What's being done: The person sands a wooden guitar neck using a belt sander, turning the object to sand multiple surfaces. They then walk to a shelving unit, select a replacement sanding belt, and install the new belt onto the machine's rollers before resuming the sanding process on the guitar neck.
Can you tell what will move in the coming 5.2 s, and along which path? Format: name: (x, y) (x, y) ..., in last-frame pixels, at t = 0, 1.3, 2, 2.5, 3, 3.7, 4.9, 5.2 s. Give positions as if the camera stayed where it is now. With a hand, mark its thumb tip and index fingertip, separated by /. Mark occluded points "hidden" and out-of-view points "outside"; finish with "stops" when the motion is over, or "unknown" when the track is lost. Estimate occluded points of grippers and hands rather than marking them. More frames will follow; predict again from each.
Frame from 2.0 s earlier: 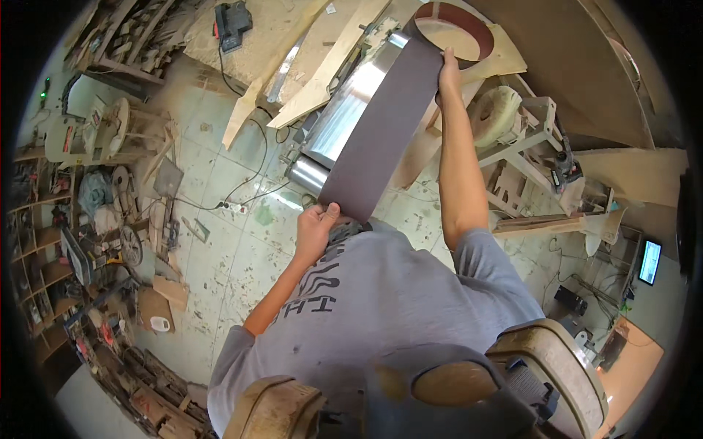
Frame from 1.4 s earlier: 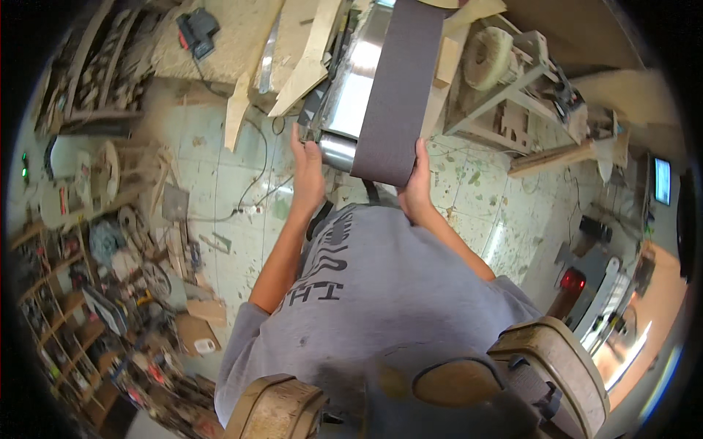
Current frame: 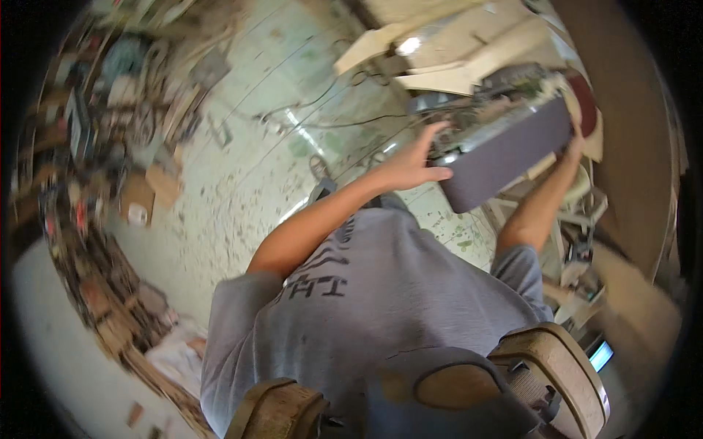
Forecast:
wooden guitar neck: (423, 20) (423, 20) (423, 20) (423, 20) (423, 20) (423, 20) outside (500, 56)
left hand: (450, 177)/(446, 124) (216, 189)/(211, 182) (232, 185)/(235, 183) (235, 207)/(238, 205) (243, 221)/(241, 213) (272, 128)/(270, 123) (325, 80)/(335, 54) (317, 99)/(336, 66)
right hand: (573, 114)/(564, 110) (495, 194)/(500, 190) (459, 122)/(466, 120) (461, 143)/(473, 134) (343, 204)/(349, 190) (361, 238)/(370, 235) (494, 253)/(487, 255) (605, 232)/(606, 211)

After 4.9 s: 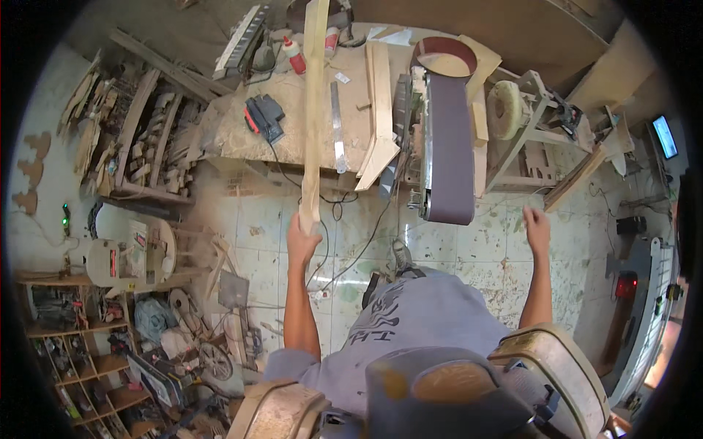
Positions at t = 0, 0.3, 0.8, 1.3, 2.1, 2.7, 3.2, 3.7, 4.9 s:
wooden guitar neck: (314, 110) (376, 114) (422, 154) (430, 149) (393, 170) (389, 182) (412, 145) (440, 130) (401, 148)
left hand: (318, 236)/(307, 215) (326, 252)/(316, 222) (364, 244)/(350, 211) (409, 166)/(396, 157) (349, 198)/(353, 202) (369, 203)/(363, 205) (425, 135)/(409, 112) (463, 111)/(445, 89) (405, 149)/(379, 134)
right hand: (525, 209)/(524, 215) (542, 100)/(529, 89) (493, 81)/(493, 79) (503, 67)/(505, 64) (465, 74)/(470, 69) (455, 90)/(458, 83) (500, 72)/(502, 64) (517, 60)/(516, 59) (470, 71)/(473, 67)

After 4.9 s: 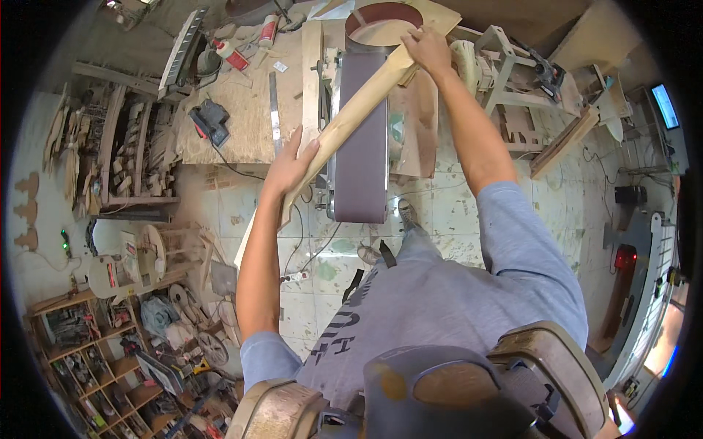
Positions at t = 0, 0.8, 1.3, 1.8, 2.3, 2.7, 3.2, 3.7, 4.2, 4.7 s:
wooden guitar neck: (335, 134) (307, 188) (292, 196) (306, 189) (288, 183) (311, 162) (386, 110) (394, 99) (364, 105) (332, 123)
left hand: (318, 143)/(299, 128) (283, 215)/(287, 208) (270, 231)/(281, 230) (284, 215)/(289, 205) (256, 220)/(263, 211) (286, 172)/(281, 152) (379, 100)/(371, 69) (394, 87)/(378, 59) (360, 95)/(338, 70) (320, 124)/(305, 100)
right hand: (402, 37)/(410, 31) (356, 77)/(364, 67) (335, 89)/(345, 80) (367, 80)/(378, 70) (335, 87)/(349, 79) (410, 73)/(418, 71) (506, 66)/(509, 61) (495, 43)/(503, 42) (462, 36)/(473, 35) (425, 43)/(438, 39)

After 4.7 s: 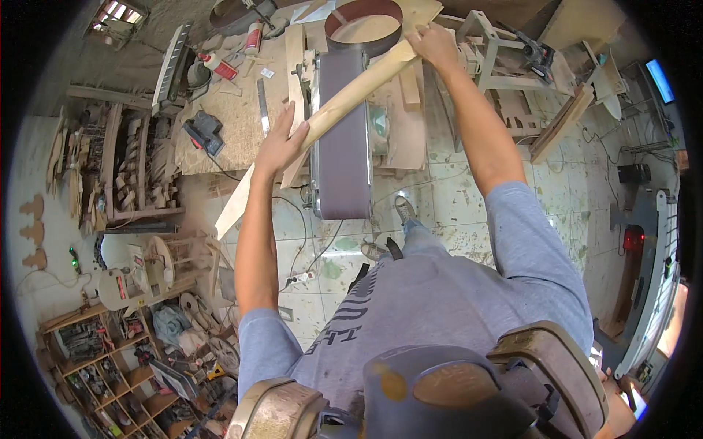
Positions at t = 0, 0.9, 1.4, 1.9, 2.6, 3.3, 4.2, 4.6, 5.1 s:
wooden guitar neck: (319, 123) (281, 179) (279, 190) (314, 168) (302, 170) (224, 170) (272, 156) (360, 135) (348, 117)
left hand: (306, 125)/(291, 103) (274, 223)/(256, 190) (264, 225)/(258, 195) (283, 268)/(294, 243) (302, 257)/(315, 244) (201, 159)/(243, 152) (166, 174)/(160, 138) (285, 206)/(263, 188) (300, 206)/(281, 197)
right hand: (405, 35)/(419, 29) (329, 78)/(343, 66) (340, 85)/(354, 74) (391, 71)/(381, 56) (337, 113)/(328, 81) (325, 259)/(315, 212) (445, 156)/(402, 128) (470, 75)/(445, 51) (414, 30)/(398, 17)

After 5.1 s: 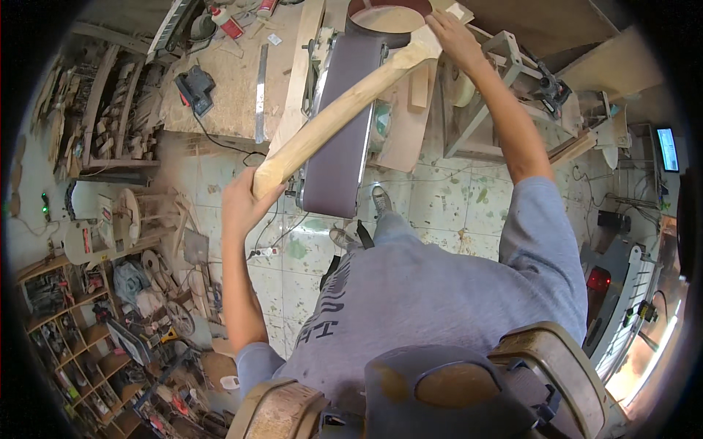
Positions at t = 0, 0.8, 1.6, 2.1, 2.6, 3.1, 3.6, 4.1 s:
wooden guitar neck: (349, 105) (307, 147) (366, 105) (439, 79) (427, 74) (399, 77) (358, 87) (307, 118)
left hand: (281, 189)/(263, 176) (236, 255)/(223, 239) (296, 181)/(277, 142) (366, 123)/(352, 83) (357, 121)/(342, 83) (322, 136)/(305, 98) (272, 162)/(259, 125) (228, 201)/(222, 182)
right hand: (441, 32)/(428, 15) (386, 58)/(377, 43) (472, 40)/(462, 21) (530, 50)/(523, 33) (522, 39)/(509, 21) (501, 35)/(486, 14) (462, 36)/(450, 14) (407, 44)/(398, 24)

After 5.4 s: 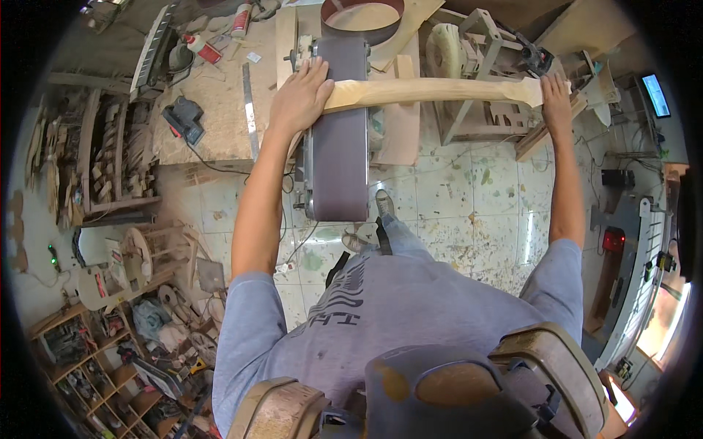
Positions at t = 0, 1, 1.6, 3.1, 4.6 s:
wooden guitar neck: (439, 90) (403, 70) (338, 82) (406, 77) (369, 75)
left hand: (329, 83)/(322, 64) (286, 80)/(279, 64) (223, 115)/(218, 99) (301, 99)/(286, 75) (273, 125)/(252, 106)
right hand: (546, 91)/(544, 76) (514, 64)/(509, 45) (450, 53)/(446, 33) (515, 64)/(511, 48) (471, 32)/(464, 16)

